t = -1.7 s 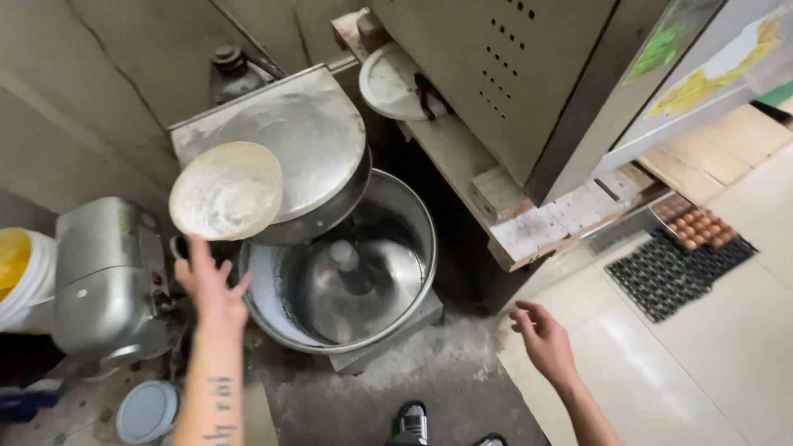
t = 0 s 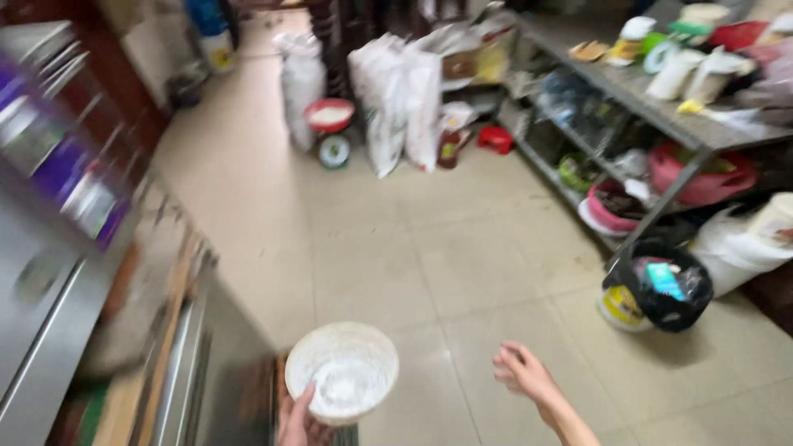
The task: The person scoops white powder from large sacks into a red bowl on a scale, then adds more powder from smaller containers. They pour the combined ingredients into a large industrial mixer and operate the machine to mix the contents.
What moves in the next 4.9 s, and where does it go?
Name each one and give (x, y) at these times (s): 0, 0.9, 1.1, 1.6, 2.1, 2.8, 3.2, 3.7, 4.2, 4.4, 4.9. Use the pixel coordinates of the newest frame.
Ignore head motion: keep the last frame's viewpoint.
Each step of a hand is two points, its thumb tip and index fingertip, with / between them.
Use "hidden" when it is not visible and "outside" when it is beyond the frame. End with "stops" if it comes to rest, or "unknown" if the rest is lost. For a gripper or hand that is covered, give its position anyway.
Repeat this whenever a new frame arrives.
small cream plastic bowl: (342, 372) (310, 122) (306, 94) (352, 42) (369, 56) (370, 65) (370, 65) (370, 65) hidden hidden hidden
red plastic basin: (330, 115) (330, 115) (330, 115) (330, 115) (330, 115) (330, 115) (331, 117) (327, 96) (367, 59) (394, 64) (451, 134)
right hand: (503, 348)/(499, 346) (394, 98)/(394, 101) (396, 71)/(395, 73) (423, 70)/(423, 76) (401, 65)/(400, 68) (348, 98)/(351, 106) (346, 113)/(357, 122) (348, 98)/(349, 105) (385, 74)/(381, 78) (402, 74)/(399, 79) (422, 150)/(426, 165)

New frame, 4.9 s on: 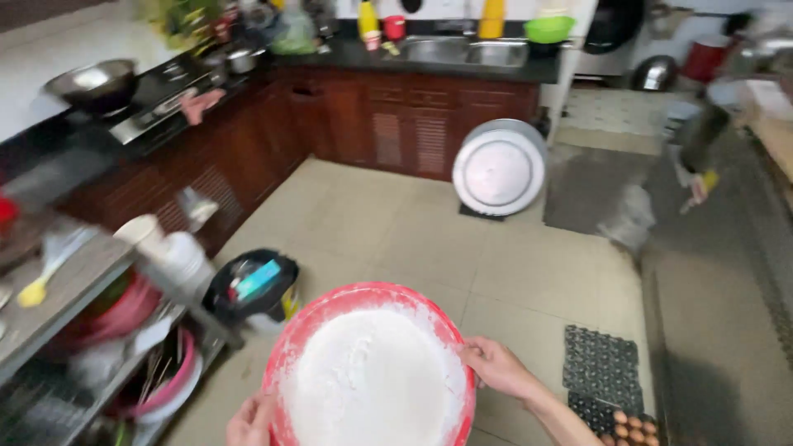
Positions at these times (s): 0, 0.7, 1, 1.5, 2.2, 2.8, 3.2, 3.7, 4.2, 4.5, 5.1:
red plastic basin: (369, 378) (546, 173) (578, 127) (641, 84) (710, 76) (710, 123) (693, 134) (705, 122) (718, 118) (724, 110) (724, 105)
left hand: (274, 385)/(282, 387) (496, 141)/(491, 150) (539, 91)/(537, 101) (616, 51)/(612, 58) (704, 48)/(700, 57) (731, 95)/(729, 101) (734, 108)/(729, 112) (743, 89)/(737, 95) (755, 86)/(749, 93) (757, 81)/(750, 88) (751, 76)/(745, 85)
right hand: (459, 345)/(455, 345) (614, 173)/(607, 186) (641, 128)/(636, 140) (694, 82)/(695, 95) (754, 80)/(766, 88) (724, 135)/(720, 148) (693, 168)/(692, 168) (705, 158)/(706, 155) (720, 152)/(722, 147) (737, 139)/(733, 137) (757, 130)/(739, 130)

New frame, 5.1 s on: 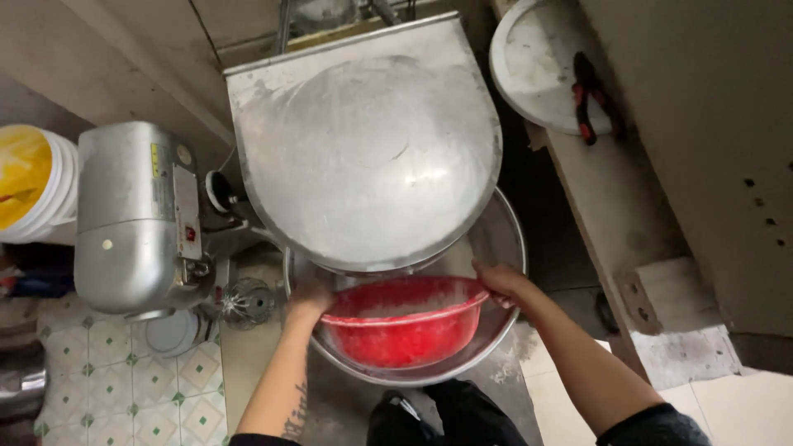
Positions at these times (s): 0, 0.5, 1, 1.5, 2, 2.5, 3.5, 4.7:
red plastic basin: (404, 320) (433, 393) outside outside outside outside outside outside
left hand: (331, 297)/(323, 295) (354, 336)/(342, 336) outside outside outside outside outside outside
right hand: (473, 265)/(483, 291) (550, 359)/(544, 386) outside outside outside outside outside outside

